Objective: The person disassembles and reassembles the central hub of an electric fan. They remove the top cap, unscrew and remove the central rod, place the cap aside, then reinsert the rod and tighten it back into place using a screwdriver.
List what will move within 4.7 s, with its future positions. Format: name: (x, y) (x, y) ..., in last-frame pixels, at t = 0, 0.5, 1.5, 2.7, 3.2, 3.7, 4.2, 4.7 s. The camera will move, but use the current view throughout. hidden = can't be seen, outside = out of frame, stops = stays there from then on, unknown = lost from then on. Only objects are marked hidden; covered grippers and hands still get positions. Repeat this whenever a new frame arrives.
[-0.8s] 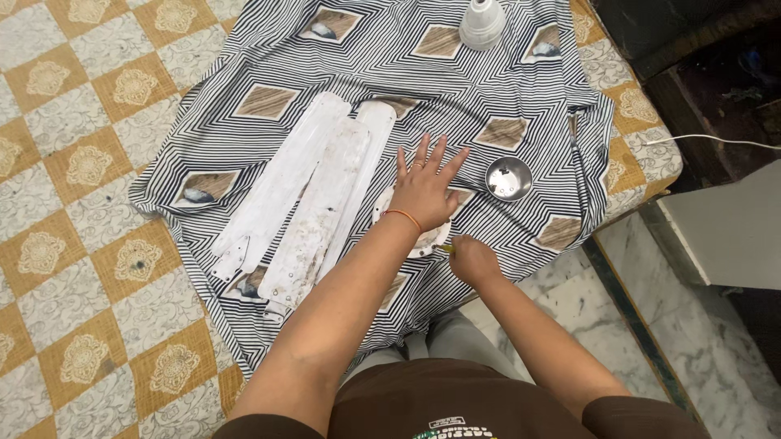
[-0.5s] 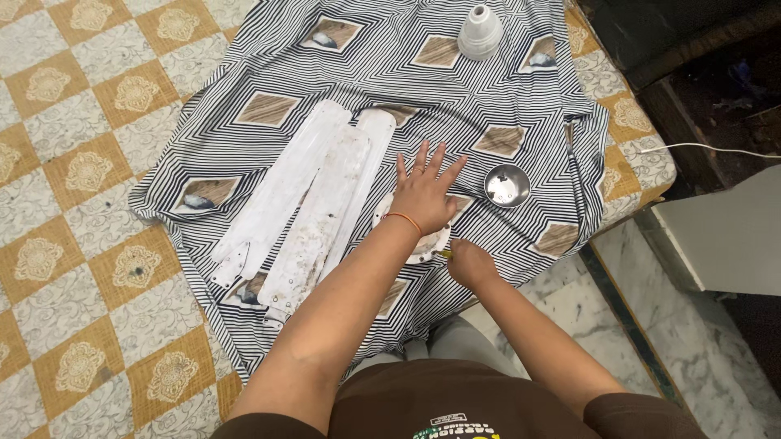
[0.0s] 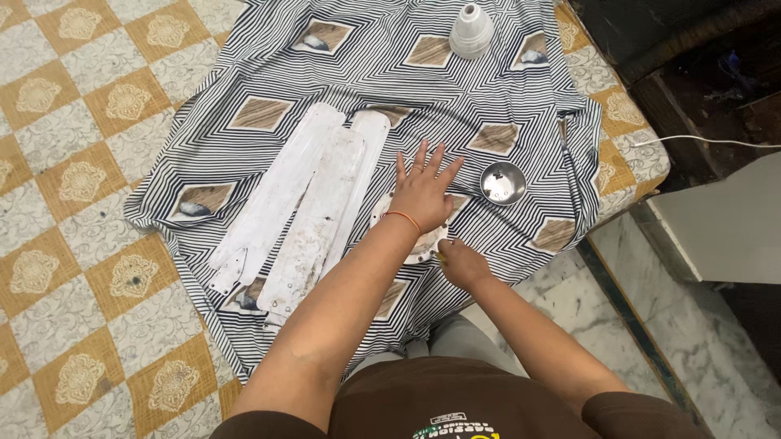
yellow-green handled screwdriver: (441, 257) (442, 248) (445, 231) hidden hidden hidden hidden hidden

